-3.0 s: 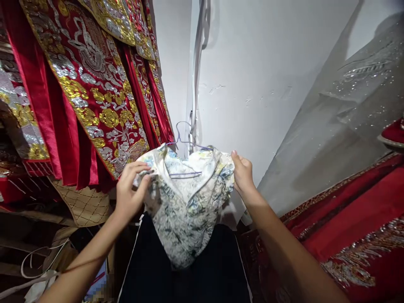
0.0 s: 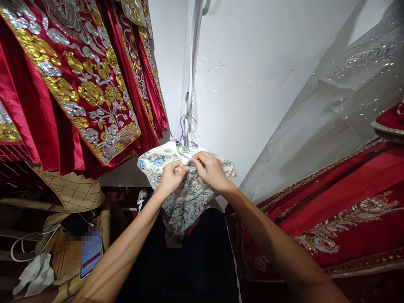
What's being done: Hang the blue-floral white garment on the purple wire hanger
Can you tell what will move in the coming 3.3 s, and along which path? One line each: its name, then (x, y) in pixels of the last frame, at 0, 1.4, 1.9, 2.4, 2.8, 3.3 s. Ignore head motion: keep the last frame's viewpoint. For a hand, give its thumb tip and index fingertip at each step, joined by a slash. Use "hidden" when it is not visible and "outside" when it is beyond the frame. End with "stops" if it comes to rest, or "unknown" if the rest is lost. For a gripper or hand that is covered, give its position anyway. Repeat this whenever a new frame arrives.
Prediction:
blue-floral white garment: (187, 187) (197, 185) (182, 219) (162, 230) (151, 244) (164, 213)
purple wire hanger: (183, 141) (205, 153) (189, 152) stops
left hand: (190, 168)/(185, 173) (165, 153)/(164, 148) (181, 185)/(181, 199) (173, 207)/(174, 210) (160, 243)/(167, 249) (147, 192)/(148, 193)
right hand: (194, 160)/(192, 164) (259, 183)/(252, 185) (183, 206)/(184, 204) (179, 212)/(175, 208) (175, 233)/(164, 211) (208, 199)/(210, 200)

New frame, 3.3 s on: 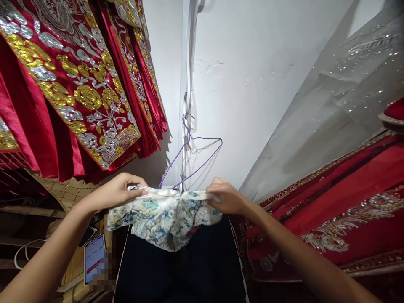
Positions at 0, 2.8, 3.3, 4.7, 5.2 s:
blue-floral white garment: (167, 216) (182, 189) (183, 179) (193, 178) (123, 246)
purple wire hanger: (191, 156) (181, 139) (181, 140) (170, 137) (131, 198)
left hand: (149, 195)/(150, 196) (130, 162)/(139, 158) (136, 164)/(144, 161) (152, 162)/(149, 162) (135, 153)/(150, 175)
right hand: (211, 199)/(213, 200) (227, 149)/(218, 157) (215, 140)/(215, 136) (248, 133)/(225, 138) (190, 183)/(185, 165)

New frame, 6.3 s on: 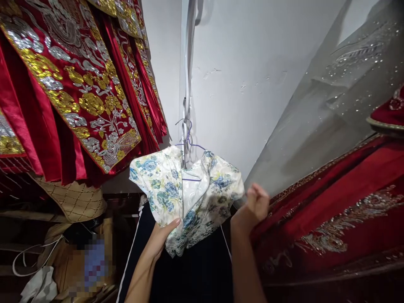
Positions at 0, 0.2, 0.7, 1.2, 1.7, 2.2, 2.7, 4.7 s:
blue-floral white garment: (183, 195) (175, 190) (175, 190) (176, 188) (181, 186) (178, 186) (179, 191) (183, 203)
left hand: (179, 219)/(172, 204) (184, 222)/(178, 206) (183, 221)/(177, 208) (173, 215)/(162, 208) (189, 226)/(189, 220) (190, 227)/(187, 233) (195, 233)/(193, 241) (153, 193)/(152, 199)
right hand: (250, 191)/(253, 186) (190, 215)/(190, 219) (186, 223)/(193, 229) (197, 222)/(197, 230) (190, 226)/(189, 234) (192, 216)/(193, 225) (200, 193)/(205, 202) (185, 217)/(186, 223)

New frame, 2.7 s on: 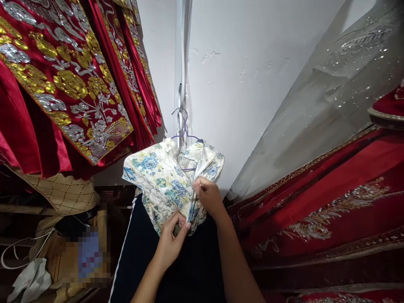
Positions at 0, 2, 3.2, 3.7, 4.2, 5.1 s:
blue-floral white garment: (174, 183) (178, 195) hidden (215, 254) (191, 208) (170, 195)
left hand: (189, 224)/(187, 231) (147, 186)/(146, 192) (156, 182)/(170, 177) (197, 213)/(191, 215) (166, 188)/(161, 190) (129, 169)/(125, 177)
right hand: (195, 184)/(200, 193) (179, 208)/(180, 214) unknown

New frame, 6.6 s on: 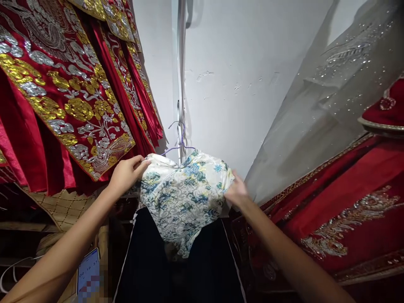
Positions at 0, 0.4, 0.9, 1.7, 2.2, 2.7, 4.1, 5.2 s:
blue-floral white garment: (183, 194) (199, 187) (195, 193) (130, 233) (170, 195) (168, 197) (170, 195) (169, 193)
purple wire hanger: (181, 151) (193, 141) (199, 142) (152, 182) (175, 160) (166, 163) stops
left hand: (149, 163)/(146, 166) (173, 147)/(172, 148) (181, 143)/(176, 148) unknown
right hand: (237, 163)/(216, 165) (260, 162)/(234, 159) (259, 176)/(222, 169) (200, 180)/(190, 161) (211, 172)/(211, 158) (179, 200)/(177, 211) (180, 166)/(179, 172) (176, 214)/(176, 224)

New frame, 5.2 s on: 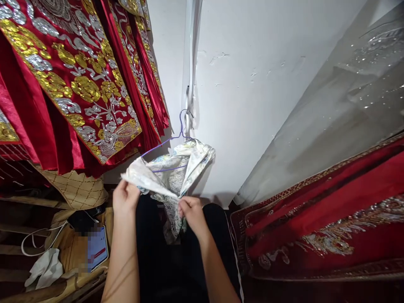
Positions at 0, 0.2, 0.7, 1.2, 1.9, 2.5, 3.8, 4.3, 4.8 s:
blue-floral white garment: (174, 181) (188, 178) (185, 206) (179, 226) (175, 203) (179, 207) (173, 198) (178, 198) (195, 182)
purple wire hanger: (174, 151) (174, 151) (174, 151) (174, 151) (174, 151) (174, 151) (189, 154) (188, 155) (183, 140)
left hand: (131, 173)/(132, 174) (147, 191)/(145, 192) (165, 193)/(167, 192) (183, 199)/(187, 199) (165, 223)/(157, 230) (150, 203)/(153, 203) (148, 170)/(148, 170) (154, 147)/(159, 145) (146, 144)/(151, 147)
right hand: (180, 202)/(179, 211) (171, 208)/(170, 218) (183, 234)/(187, 244) (188, 196)/(173, 194) (188, 161)/(184, 156) (199, 170)/(199, 157) (192, 173)/(197, 180) (205, 186)/(206, 163) (240, 153)/(230, 156)

